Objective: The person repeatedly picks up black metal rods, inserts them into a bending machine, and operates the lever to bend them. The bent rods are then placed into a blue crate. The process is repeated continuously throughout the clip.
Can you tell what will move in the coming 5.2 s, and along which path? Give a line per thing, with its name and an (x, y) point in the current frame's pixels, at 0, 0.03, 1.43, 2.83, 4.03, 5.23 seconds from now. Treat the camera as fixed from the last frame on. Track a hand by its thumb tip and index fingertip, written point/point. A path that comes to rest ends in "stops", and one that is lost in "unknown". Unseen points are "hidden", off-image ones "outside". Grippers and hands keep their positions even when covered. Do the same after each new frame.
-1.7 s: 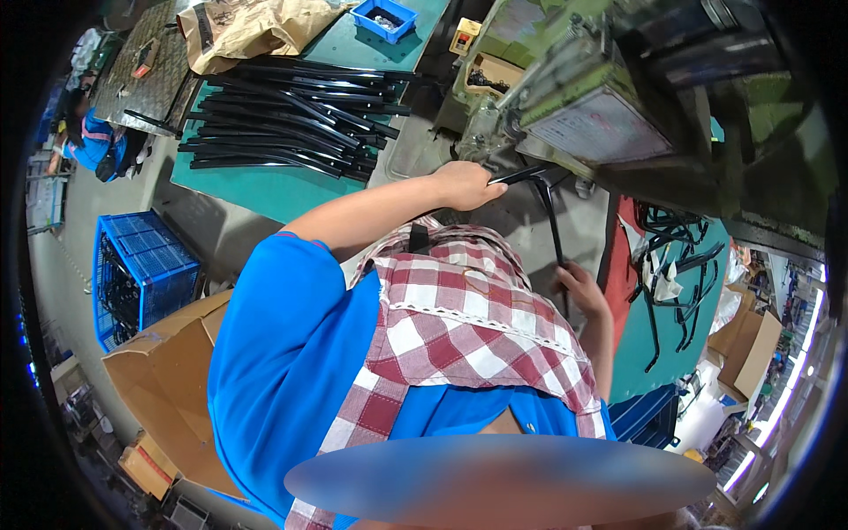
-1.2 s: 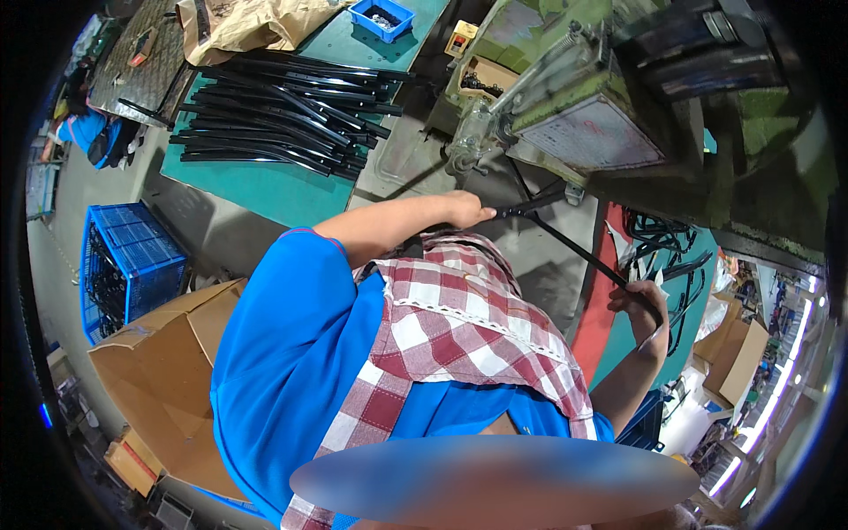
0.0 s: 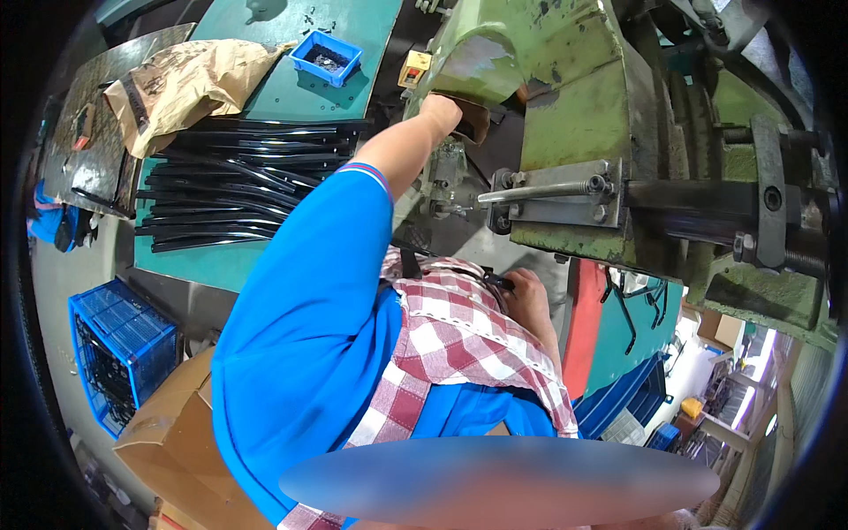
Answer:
black bent metal cross rod: (497, 281) (497, 280) (478, 215) (491, 199) hidden hidden
curved black metal bar: (424, 252) (431, 252) (417, 222) (410, 218) (382, 234) (394, 234)
curved black metal bar: (219, 241) (219, 241) (219, 241) (246, 233) (461, 212) (424, 208)
left hand: (447, 119)/(443, 120) (447, 118)/(444, 120) (444, 193)/(441, 180) (296, 231)/(295, 231) (449, 215)/(434, 204) (467, 198)/(449, 193)
right hand: (505, 294)/(507, 283) (504, 291)/(506, 280) (483, 224)/(486, 210) (498, 209)/(504, 195) (557, 211)/(557, 202) (478, 206)/(488, 195)

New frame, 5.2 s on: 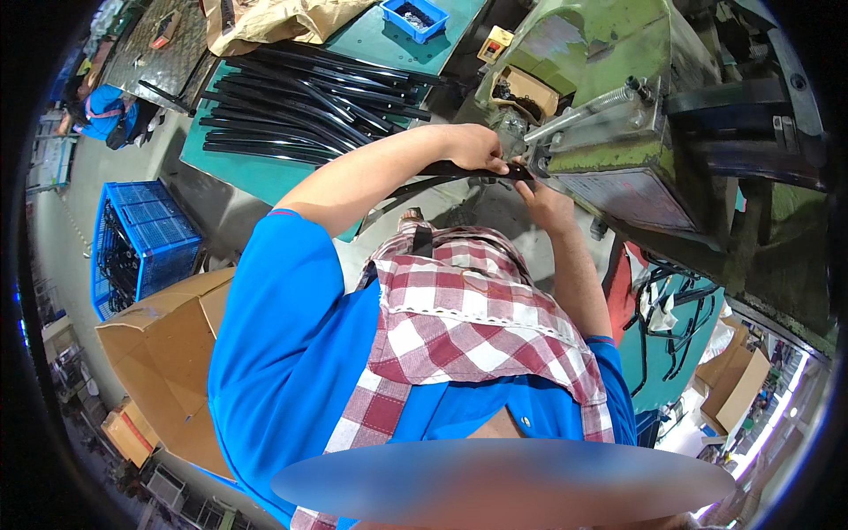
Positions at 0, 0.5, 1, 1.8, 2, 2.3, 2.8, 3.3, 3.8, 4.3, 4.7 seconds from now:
curved black metal bar: (417, 187) (449, 180) (478, 179) (468, 185) (467, 201) hidden hidden hidden (474, 192) hidden hidden
curved black metal bar: (457, 168) (468, 161) (491, 155) (485, 152) (493, 157) (522, 208) (523, 212) (508, 218) (535, 189) (519, 182) (520, 182)
left hand: (505, 172)/(488, 164) (513, 176)/(490, 172) (527, 100)/(525, 103) (518, 98)/(515, 100) (513, 99)/(510, 100) (511, 91)/(507, 90) (507, 89)/(507, 84) (493, 161)/(518, 148) (515, 183)/(510, 167) (513, 179)/(505, 172) (512, 187)/(492, 177)
right hand: (514, 187)/(528, 179) (519, 190)/(526, 168) (524, 208)/(532, 189) (523, 213)/(532, 200) (521, 217)/(532, 198) (523, 239)/(530, 216) (524, 236)/(528, 215) (530, 237)/(536, 219) (523, 194)/(532, 169) (511, 188)/(525, 169) (508, 191)/(525, 178)

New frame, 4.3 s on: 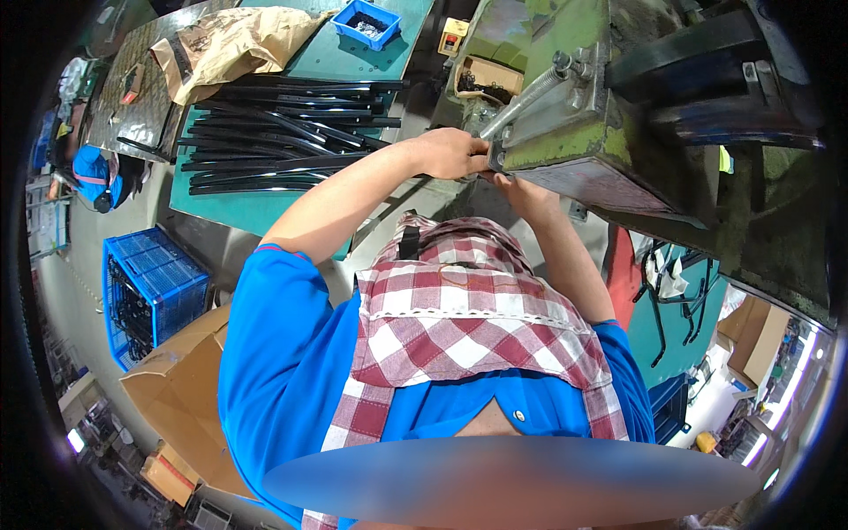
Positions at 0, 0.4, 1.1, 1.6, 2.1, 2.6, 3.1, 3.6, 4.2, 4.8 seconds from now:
black bent metal cross rod: hidden hidden hidden hidden hidden (627, 283) (638, 350) (551, 417) (516, 451) hidden
curved black metal bar: hidden hidden (448, 178) (431, 182) (527, 214) (608, 229) (692, 299) (575, 430) (518, 468) hidden
curved black metal bar: (480, 170) (482, 169) (506, 177) (490, 175) (526, 242) (591, 346) (583, 345) (563, 400) (531, 467) hidden
left hand: (487, 167)/(479, 161) (488, 175)/(467, 168) (502, 181)/(486, 177) (488, 198)/(470, 176) (502, 259)/(481, 267) (556, 354)/(552, 339) (581, 346)/(592, 342) (582, 344)/(587, 354) (548, 311)/(552, 315) (537, 309)/(543, 313)
right hand: (488, 177)/(499, 154) (487, 180)/(502, 163) (513, 191)/(530, 192) (518, 190)/(529, 182) (549, 250)/(554, 235) (614, 350)/(620, 346) (580, 390)/(583, 396) (529, 402)/(517, 404) (513, 448)/(499, 442) (638, 362)/(640, 361)

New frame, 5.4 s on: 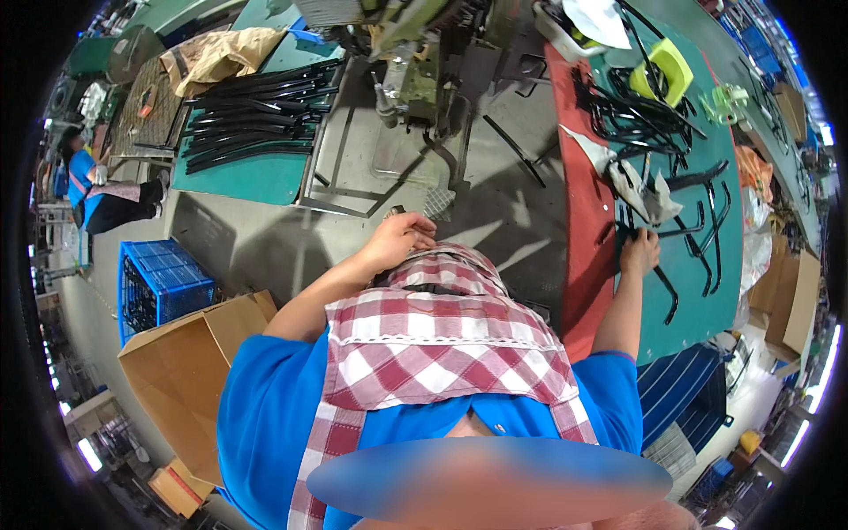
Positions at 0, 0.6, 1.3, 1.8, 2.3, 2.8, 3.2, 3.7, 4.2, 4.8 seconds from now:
black bent metal cross rod: (659, 272) (748, 349) (577, 220) (486, 188) (476, 188) (471, 171) (461, 165) (478, 162) (469, 168) (458, 147)
curved black metal bar: hidden hidden hidden (256, 180) (256, 180) (256, 180) (256, 180) (256, 180) (283, 178) (370, 158)
left hand: (418, 232)/(433, 229) (432, 88)/(433, 88) (465, 74)/(464, 76) (472, 85)/(471, 86) (472, 86)/(472, 86) (466, 144)/(460, 139) (461, 144)/(460, 133) (478, 141)/(469, 135) (326, 187)/(326, 184) (422, 186)/(428, 170)
right hand: (631, 238)/(640, 232) (745, 353)/(752, 349) (647, 261)/(648, 236) (523, 211)/(529, 195) (506, 210)/(512, 195) (492, 183)/(496, 168) (479, 164)/(480, 152) (480, 152)/(481, 149) (505, 158)/(512, 153) (490, 199)/(491, 173)

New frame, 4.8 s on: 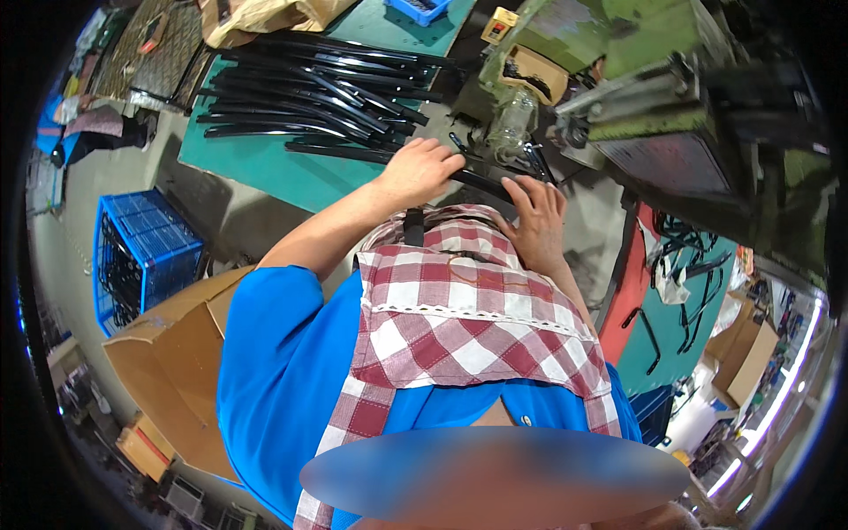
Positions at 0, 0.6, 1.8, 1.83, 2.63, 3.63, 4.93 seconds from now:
curved black metal bar: (417, 164) (499, 165) (511, 144) (510, 145) (480, 140) (493, 139) (478, 154)
left hand: (443, 179)/(452, 164) (473, 164)/(459, 156) (489, 138)/(480, 127) (487, 137)/(478, 127) (516, 108)/(500, 99) (506, 78)/(504, 80) (492, 140)/(479, 129)
right hand: (513, 207)/(520, 183) (560, 216)/(575, 202) (574, 198)/(586, 184) (572, 198)/(584, 184) (514, 171)/(522, 152) (519, 187)/(528, 168) (516, 171)/(523, 139)

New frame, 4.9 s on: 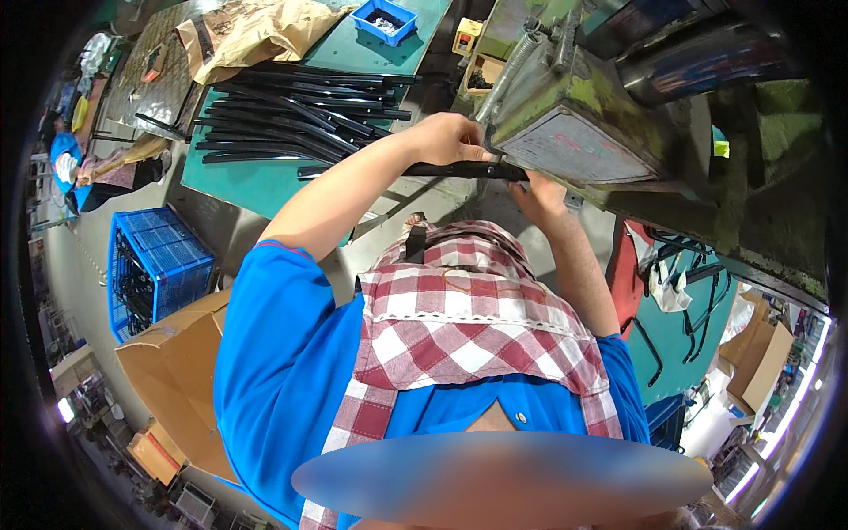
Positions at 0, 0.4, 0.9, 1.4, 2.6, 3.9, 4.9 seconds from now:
black bent metal cross rod: hidden hidden hidden hidden (567, 208) (556, 270) (535, 238)
curved black metal bar: (464, 170) (483, 157) (504, 160) (501, 167) (516, 186) (435, 214) (463, 196)
left hand: (487, 154)/(474, 144) (507, 161)/(495, 151) (509, 174)/(478, 159) (509, 177)/(486, 175) (514, 192)/(497, 193) (504, 94)/(503, 94) (501, 85)/(501, 86)
right hand: (512, 184)/(517, 152) (499, 166)/(519, 144) (509, 179)/(518, 162) (516, 181)/(533, 172) (551, 232)/(573, 217) (589, 280)/(589, 286) (533, 249)/(547, 252)

